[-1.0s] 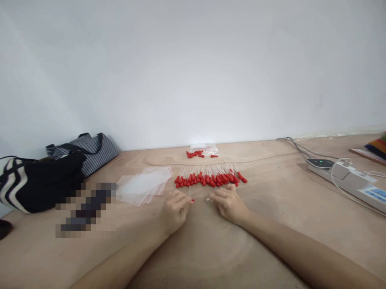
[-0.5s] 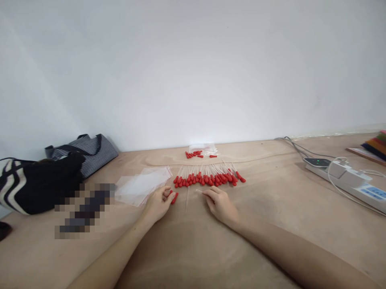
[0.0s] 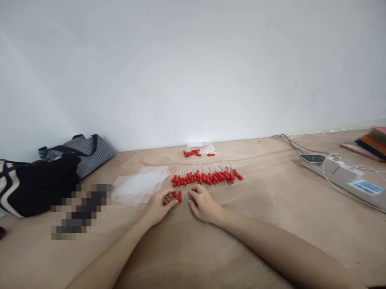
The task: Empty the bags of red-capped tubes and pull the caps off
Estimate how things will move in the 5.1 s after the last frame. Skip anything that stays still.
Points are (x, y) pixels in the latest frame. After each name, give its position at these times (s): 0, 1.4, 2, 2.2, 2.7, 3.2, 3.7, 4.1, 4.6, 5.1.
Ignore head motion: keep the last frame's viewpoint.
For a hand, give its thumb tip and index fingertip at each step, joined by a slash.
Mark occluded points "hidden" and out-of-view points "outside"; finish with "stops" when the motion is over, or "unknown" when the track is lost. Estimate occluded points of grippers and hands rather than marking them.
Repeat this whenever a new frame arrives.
red rubber cap: hidden (177, 179) (195, 204) (196, 205) (196, 207) (165, 190) (171, 193) stops
clear glass tube: hidden (182, 170) (204, 203) (204, 205) (203, 207) (199, 189) (191, 196) (189, 197) hidden hidden
red rubber cap: hidden hidden (172, 181) (172, 181) (172, 181) (172, 181) (172, 181) (172, 181) (180, 187) (198, 197)
clear glass tube: hidden hidden hidden hidden hidden hidden hidden hidden (192, 178) (208, 196)
left hand: (178, 201)/(178, 193) (176, 183)/(177, 177) (196, 206)/(199, 203) (196, 206)/(195, 209) (195, 207)/(195, 212) (167, 193)/(169, 190) (171, 189)/(172, 190) (168, 184)/(166, 183) (177, 190)/(177, 189) (198, 202)/(199, 196)
right hand: (191, 202)/(187, 199) (212, 197)/(204, 188) (206, 201)/(199, 201) (205, 204)/(202, 205) (204, 205)/(202, 207) (210, 199)/(198, 190) (193, 200)/(190, 201) (199, 200)/(190, 197) (211, 198)/(203, 188) (207, 198)/(204, 198)

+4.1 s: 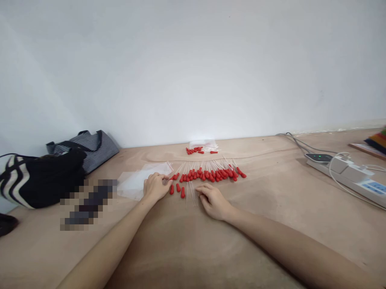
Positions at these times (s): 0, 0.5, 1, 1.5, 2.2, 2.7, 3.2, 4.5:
red rubber cap: (174, 177) (183, 183) (201, 193) (202, 199) (169, 186) (168, 188) hidden (166, 190)
clear glass tube: hidden (194, 174) (210, 193) (210, 199) (200, 188) (194, 192) (195, 195) hidden
red rubber cap: hidden hidden hidden hidden hidden hidden (184, 176) (204, 200)
left hand: (171, 180)/(169, 179) (180, 186)/(179, 186) (200, 198)/(201, 193) (201, 199)/(200, 203) (170, 187)/(173, 182) (173, 186)/(173, 187) (191, 175)/(188, 175) (196, 200)/(205, 202)
right hand: (202, 196)/(193, 193) (214, 194)/(205, 184) (209, 194)/(207, 195) (208, 198)/(208, 200) (211, 195)/(200, 188) (196, 196)/(194, 198) (206, 197)/(203, 199) (211, 198)/(204, 200)

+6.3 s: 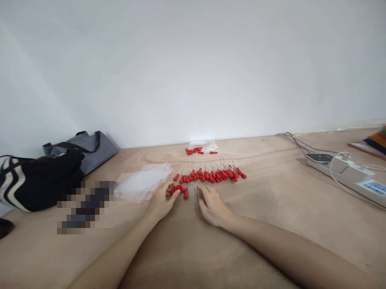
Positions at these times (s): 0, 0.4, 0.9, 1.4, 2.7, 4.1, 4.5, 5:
red rubber cap: hidden hidden (198, 177) (202, 195) (184, 187) hidden hidden hidden
clear glass tube: hidden hidden hidden (211, 195) (208, 189) (200, 194) hidden hidden
red rubber cap: hidden hidden hidden hidden hidden (189, 172) (198, 194) (203, 194)
left hand: (178, 190)/(177, 185) (189, 182)/(187, 182) (202, 178)/(199, 182) (197, 196)/(200, 195) (185, 187)/(188, 186) (191, 171)/(189, 175) (197, 196)/(196, 196) (203, 196)/(204, 195)
right hand: (203, 199)/(196, 189) (224, 189)/(217, 186) (220, 189)/(216, 190) (213, 194)/(209, 189) (218, 194)/(209, 190) (212, 191)/(207, 189) (211, 192)/(207, 184) (208, 195)/(205, 194)

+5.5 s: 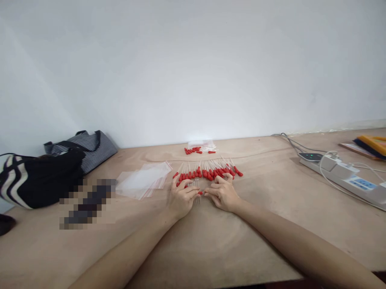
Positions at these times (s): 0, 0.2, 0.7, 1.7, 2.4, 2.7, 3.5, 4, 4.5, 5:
red rubber cap: (200, 193) (200, 193) (180, 184) (172, 187) hidden hidden hidden hidden hidden hidden
clear glass tube: (207, 193) (206, 193) (208, 185) (202, 191) hidden hidden hidden hidden hidden hidden
red rubber cap: (176, 176) (176, 176) (176, 176) (176, 176) (175, 175) (180, 175) (203, 192) (193, 189) (176, 178) (173, 181)
clear glass tube: hidden hidden hidden (181, 167) (181, 166) (190, 168) (209, 192) (208, 192) (204, 187) (204, 189)
left hand: (200, 192)/(203, 193) (199, 192)/(202, 193) (181, 182)/(185, 182) (172, 181)/(171, 182) (176, 174)/(174, 177) (181, 176)/(181, 176) (200, 193)/(203, 192) (190, 190)/(196, 191) (173, 180)/(178, 174) (175, 183)/(176, 180)
right hand: (206, 193)/(205, 195) (206, 194)/(205, 195) (213, 187)/(208, 187) (212, 185)/(207, 184) (212, 187)/(209, 188) (213, 189)/(206, 182) (206, 193)/(203, 193) (209, 192)/(206, 193) (208, 190)/(203, 188) (210, 190)/(205, 189)

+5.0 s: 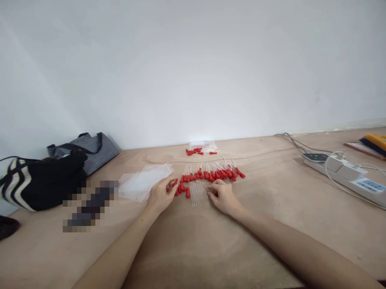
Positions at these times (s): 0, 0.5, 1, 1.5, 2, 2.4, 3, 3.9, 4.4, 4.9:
red rubber cap: (174, 183) (180, 194) stops
red rubber cap: hidden hidden hidden (196, 169) (198, 195) (202, 194) (182, 190) (166, 186) hidden hidden
clear glass tube: hidden hidden hidden hidden (208, 195) (209, 194) (216, 189) (204, 193) (205, 195) hidden
red rubber cap: hidden hidden hidden hidden hidden hidden hidden (182, 180) (181, 179) (191, 190)
clear glass tube: hidden hidden hidden hidden hidden hidden hidden (184, 170) (184, 170) (201, 188)
left hand: (176, 185)/(177, 182) (181, 197)/(179, 198) (189, 180)/(190, 179) (198, 168)/(195, 173) (195, 197)/(194, 196) (202, 196)/(204, 192) (183, 190)/(187, 189) (175, 184)/(173, 186) (184, 177)/(179, 181) (188, 189)/(187, 193)
right hand: (211, 192)/(206, 191) (207, 199)/(203, 195) (210, 211)/(203, 194) (210, 210)/(203, 194) (211, 195)/(205, 188) (212, 194)/(204, 192) (220, 191)/(213, 189) (205, 196)/(202, 195) (209, 195)/(206, 194) (213, 193)/(206, 184)

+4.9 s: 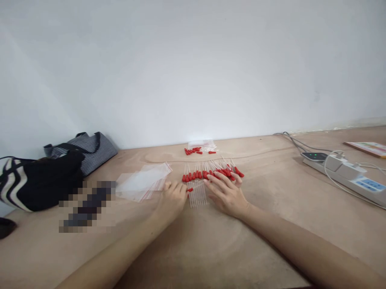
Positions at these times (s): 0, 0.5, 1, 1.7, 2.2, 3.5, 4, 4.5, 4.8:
red rubber cap: (189, 190) (201, 197) (201, 200) (180, 182) (169, 185) hidden hidden hidden hidden
clear glass tube: (200, 188) (207, 197) (208, 200) (210, 185) (205, 192) hidden hidden hidden hidden
red rubber cap: hidden hidden hidden hidden (184, 179) (193, 189) (200, 195) (188, 191) (165, 180)
clear glass tube: hidden hidden hidden hidden (184, 169) (203, 186) (207, 196) (214, 184) (211, 185)
left hand: (187, 189)/(185, 193) (201, 198)/(202, 195) (200, 199)/(199, 201) (178, 186)/(183, 182) (169, 187)/(169, 187) (190, 189)/(188, 193) (199, 196)/(201, 195) (186, 191)/(189, 190) (166, 182)/(168, 175)
right hand: (211, 193)/(205, 184) (211, 196)/(203, 194) (210, 198)/(204, 199) (216, 191)/(209, 188) (208, 196)/(205, 195) (212, 192)/(207, 182) (211, 194)/(203, 195) (221, 188)/(213, 186) (220, 190)/(209, 187)

